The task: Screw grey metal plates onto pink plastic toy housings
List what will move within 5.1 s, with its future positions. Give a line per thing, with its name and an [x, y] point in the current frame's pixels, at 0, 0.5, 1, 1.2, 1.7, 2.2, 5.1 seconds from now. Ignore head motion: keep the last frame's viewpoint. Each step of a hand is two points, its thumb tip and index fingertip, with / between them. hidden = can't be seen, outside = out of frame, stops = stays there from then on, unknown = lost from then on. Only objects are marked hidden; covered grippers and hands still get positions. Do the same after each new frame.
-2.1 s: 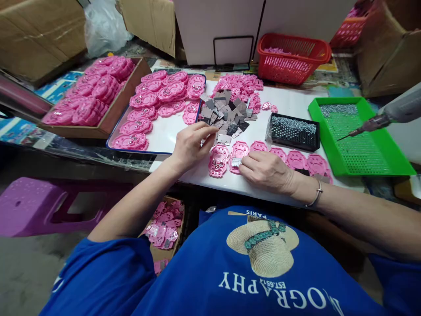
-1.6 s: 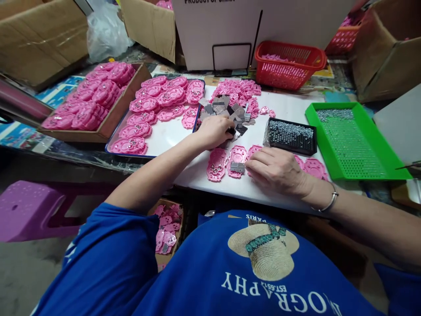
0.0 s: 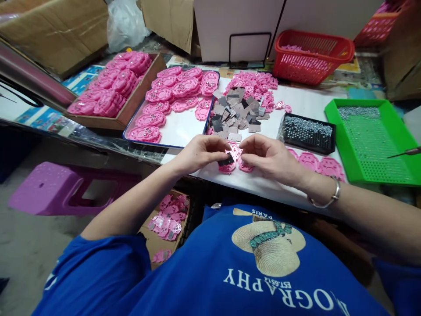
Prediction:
grey electric screwdriver: [413, 152] outside outside outside outside outside hidden
left hand: [233, 158]/[232, 151] [232, 156]/[228, 156] [322, 184]/[327, 179] [342, 184]/[344, 183] [345, 187]/[339, 186] [352, 186]/[349, 181] [341, 183]/[339, 181]
right hand: [241, 157]/[241, 151] [331, 143]/[333, 134] outside outside outside outside unknown

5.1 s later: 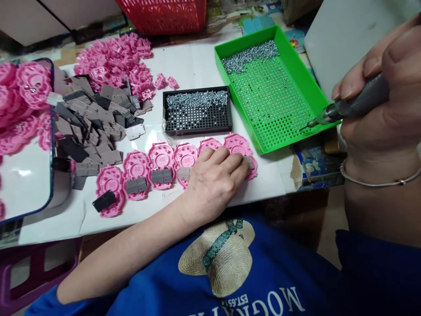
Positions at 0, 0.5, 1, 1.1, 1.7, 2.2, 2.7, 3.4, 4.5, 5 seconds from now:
left hand: [245, 169]/[246, 163] [245, 168]/[245, 164] [245, 168]/[243, 165] [246, 168]/[244, 165] [247, 168]/[242, 166] [247, 168]/[242, 165] [245, 168]/[245, 162] [242, 170]/[247, 163] [227, 167]/[235, 155] [238, 169]/[235, 161]

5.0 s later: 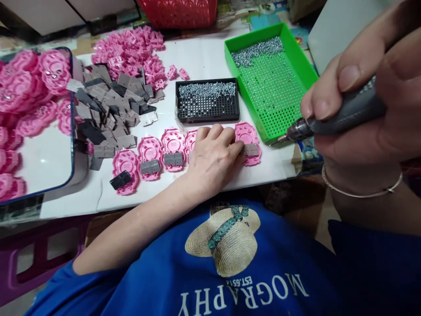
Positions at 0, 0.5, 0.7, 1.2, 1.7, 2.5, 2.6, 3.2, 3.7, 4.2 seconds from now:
grey electric screwdriver: hidden hidden hidden hidden hidden hidden hidden [347, 70] [337, 74] [334, 83]
left hand: [244, 153]/[241, 147] [250, 151]/[246, 151] [251, 148]/[245, 149] [245, 148]/[239, 149] [243, 147]/[240, 150] stops

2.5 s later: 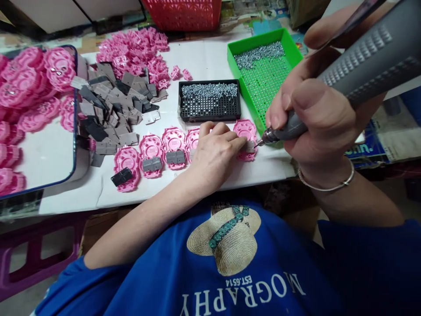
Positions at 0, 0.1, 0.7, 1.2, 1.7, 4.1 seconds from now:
grey electric screwdriver: [359, 70] [354, 71] [345, 72] [336, 76] [333, 84] hidden
left hand: [242, 145]/[244, 144] [244, 146]/[243, 145] [243, 146]/[242, 150] [241, 146]/[243, 151] [242, 145]/[241, 152] [247, 186]/[255, 173]
right hand: [290, 84]/[313, 60] [289, 86]/[319, 47] [285, 89]/[306, 65] [272, 98]/[291, 63] [256, 108]/[275, 80] unknown

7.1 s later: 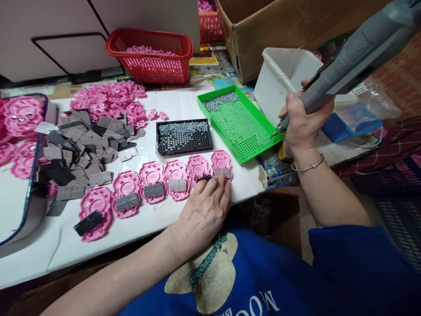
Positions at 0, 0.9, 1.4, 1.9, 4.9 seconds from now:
grey electric screwdriver: [349, 63] [288, 98] [236, 128] [239, 129] [326, 87]
left hand: [225, 199]/[229, 184] [225, 200]/[228, 183] [226, 199]/[230, 181] [227, 199]/[231, 179] [193, 188]/[203, 182]

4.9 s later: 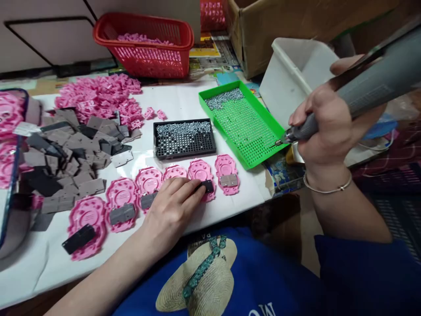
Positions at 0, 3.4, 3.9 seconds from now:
grey electric screwdriver: [365, 90] hidden [227, 154]
left hand: [196, 198]/[206, 190] [203, 194]/[202, 190] [205, 196]/[204, 195]

